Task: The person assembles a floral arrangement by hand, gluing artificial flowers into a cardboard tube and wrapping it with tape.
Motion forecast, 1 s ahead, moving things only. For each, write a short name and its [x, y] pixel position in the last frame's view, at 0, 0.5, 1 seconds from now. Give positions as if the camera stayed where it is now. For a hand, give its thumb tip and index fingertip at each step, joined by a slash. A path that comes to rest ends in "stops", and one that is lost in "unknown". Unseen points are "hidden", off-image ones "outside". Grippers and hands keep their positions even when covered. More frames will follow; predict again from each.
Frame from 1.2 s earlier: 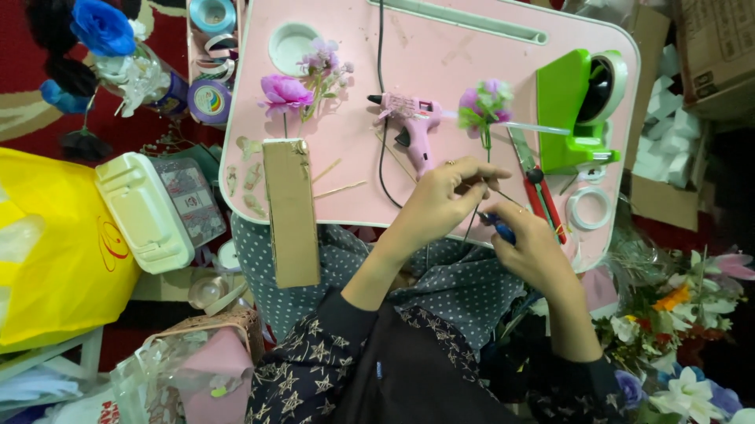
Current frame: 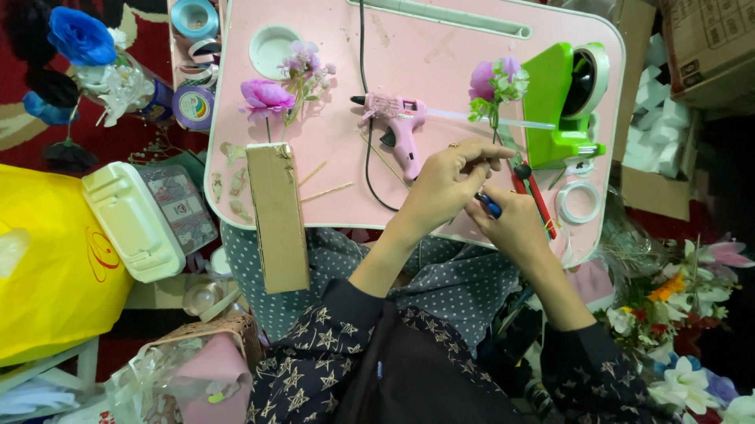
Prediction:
purple artificial flower with green sprigs: [497, 90] [460, 76] [470, 171]
blue-handled wire cutters: [488, 205] [492, 186] hidden
left hand: [483, 167]/[511, 153] [467, 160]/[480, 132] [427, 227]/[436, 204]
right hand: [463, 209]/[484, 212] [478, 201]/[504, 173] [435, 208]/[432, 184]

